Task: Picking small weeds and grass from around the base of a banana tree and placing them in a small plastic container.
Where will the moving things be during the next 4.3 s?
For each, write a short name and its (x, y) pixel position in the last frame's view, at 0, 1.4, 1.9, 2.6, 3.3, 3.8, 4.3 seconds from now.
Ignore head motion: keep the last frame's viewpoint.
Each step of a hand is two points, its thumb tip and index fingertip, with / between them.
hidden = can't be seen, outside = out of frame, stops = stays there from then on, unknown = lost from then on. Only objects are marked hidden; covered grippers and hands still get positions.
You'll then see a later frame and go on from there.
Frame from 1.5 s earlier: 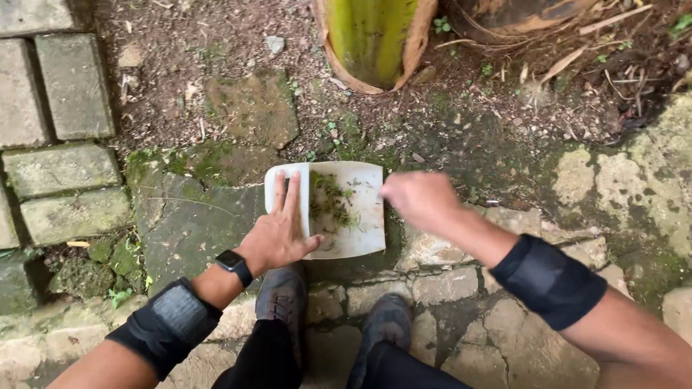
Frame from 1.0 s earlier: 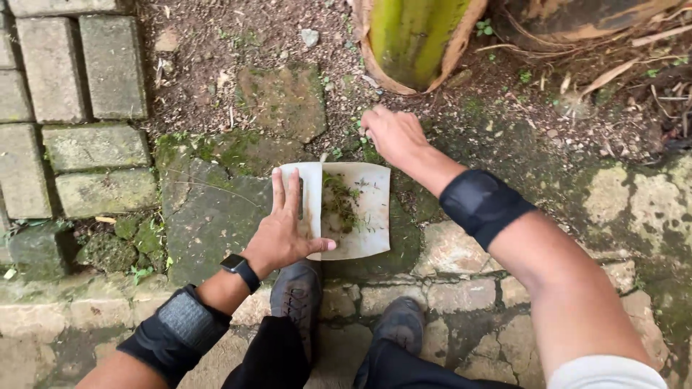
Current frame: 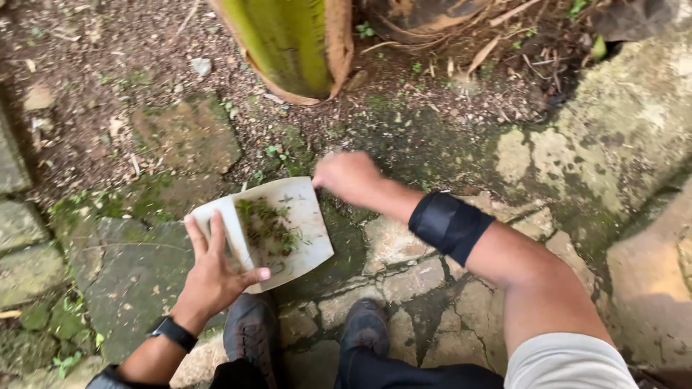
white plastic scoop container: (265, 234) (249, 224) (236, 237) (226, 235) (153, 250) (170, 254) (188, 264)
left hand: (271, 275)/(210, 211) (254, 267)/(193, 197) (239, 279)/(176, 208) (232, 280)/(161, 207) (175, 288)/(78, 226) (191, 298)/(99, 243) (217, 305)/(122, 258)
right hand: (319, 181)/(321, 185) (310, 201)/(306, 209) (386, 126)/(382, 133) (391, 106)/(390, 104) (246, 37)/(242, 30) unknown

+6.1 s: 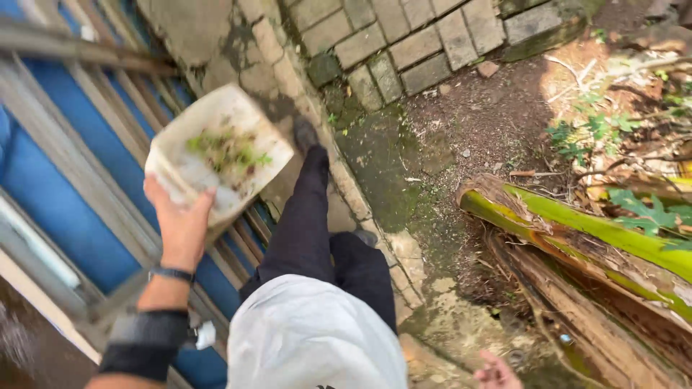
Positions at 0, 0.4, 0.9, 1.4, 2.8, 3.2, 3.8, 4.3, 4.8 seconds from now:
white plastic scoop container: (220, 157) (215, 139) (246, 108) (262, 28) (427, 14) (444, 2) stops
left hand: (211, 196)/(151, 174) (204, 186)/(143, 157) (215, 133)/(184, 94) (237, 26)/outside (427, 7)/outside outside unknown
right hand: (491, 365)/(490, 351) (469, 321)/(472, 311) (425, 297)/(431, 288) (402, 189)/(409, 186) (384, 112)/(385, 113) (333, 137)/(337, 136) unknown

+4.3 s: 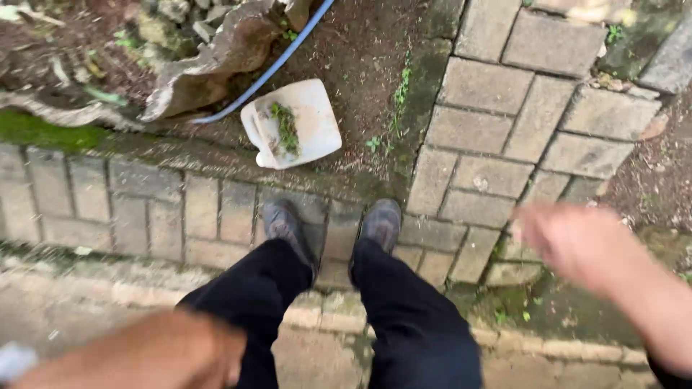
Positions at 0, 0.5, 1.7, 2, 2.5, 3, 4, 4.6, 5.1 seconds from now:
white plastic scoop container: (291, 124) (291, 124) (332, 82) (331, 93) stops
left hand: (222, 330)/(215, 319) (298, 94)/(282, 88) (307, 89)/(294, 88) (314, 95)/(293, 86) (320, 102)/(298, 90) (321, 101)/(297, 87) (313, 106)/(290, 81) (323, 106)/(303, 87) (321, 106)/(303, 87)
right hand: (526, 233)/(515, 216) (446, 58)/(459, 46) (375, 80)/(377, 62) (417, 93)/(429, 86) (428, 107)/(426, 108) (422, 97)/(425, 100) (402, 129)/(408, 131) (351, 106)/(376, 101) (357, 101)/(369, 105)

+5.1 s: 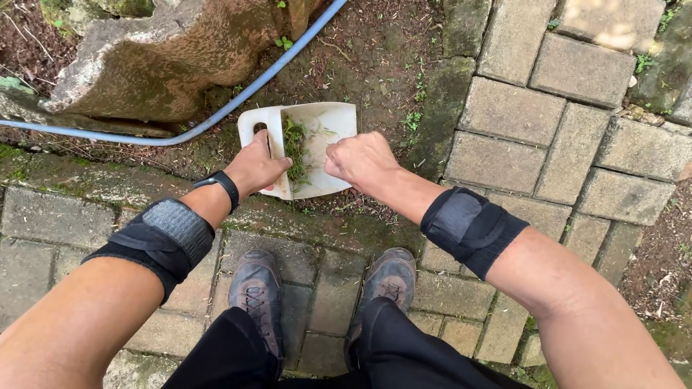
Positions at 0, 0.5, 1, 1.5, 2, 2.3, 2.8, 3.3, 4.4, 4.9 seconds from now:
left hand: (290, 161)/(270, 140) (290, 163)/(272, 141) (290, 168)/(263, 130) (296, 167)/(255, 137) (289, 167)/(254, 131) (290, 167)/(255, 130) (292, 165)/(253, 131) stops
right hand: (329, 157)/(342, 161) (350, 151)/(341, 143) (408, 125)/(408, 122) (375, 134)/(374, 138) (373, 196)/(387, 178) (387, 194)/(388, 192) (333, 168)/(337, 158) (366, 211)/(379, 207) (327, 159)/(325, 152) (403, 97)/(404, 89)

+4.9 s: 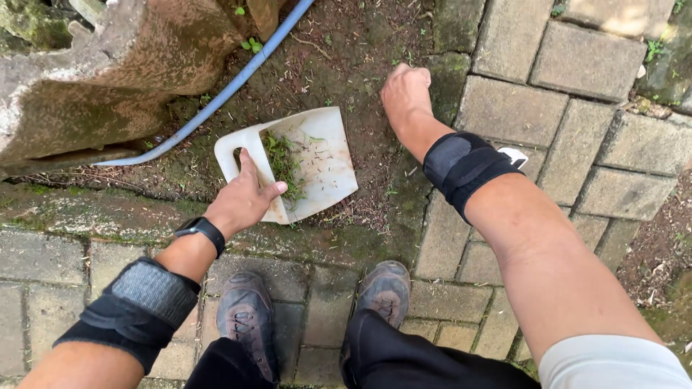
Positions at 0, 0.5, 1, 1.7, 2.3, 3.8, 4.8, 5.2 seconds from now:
white plastic scoop container: (289, 165) (288, 164) (287, 171) (291, 174) (289, 175) (286, 180) (293, 177) (290, 174)
left hand: (283, 185)/(235, 148) (285, 185)/(236, 147) (284, 190)/(236, 153) (293, 192)/(246, 156) (289, 195)/(242, 160) (286, 201)/(240, 162) (293, 196)/(246, 156) (290, 193)/(243, 155)
right hand: (399, 98)/(400, 90) (394, 107)/(397, 110) (412, 68)/(411, 69) (310, 184)/(301, 172) (373, 195)/(371, 192) (404, 97)/(405, 90) (403, 106)/(407, 105) (404, 133)/(406, 130)

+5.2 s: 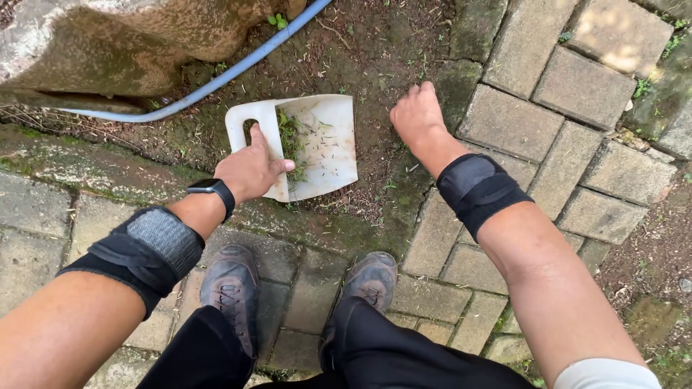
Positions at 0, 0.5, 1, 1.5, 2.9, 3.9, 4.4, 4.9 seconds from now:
white plastic scoop container: (294, 146) (295, 143) (295, 140) (296, 148) (285, 149) (288, 136) (295, 120) (298, 122)
left hand: (293, 164)/(249, 122) (294, 161)/(249, 120) (294, 159)/(250, 123) (294, 164)/(253, 129) (280, 169)/(241, 125) (282, 149)/(244, 117) (291, 134)/(254, 88) (280, 133)/(266, 112)
right hand: (406, 120)/(408, 119) (398, 119)/(392, 121) (329, 124)/(329, 117) (369, 122)/(380, 106) outside/(419, 5) (424, 4)/(413, 1) (325, 114)/(351, 129) (333, 144)/(338, 122)

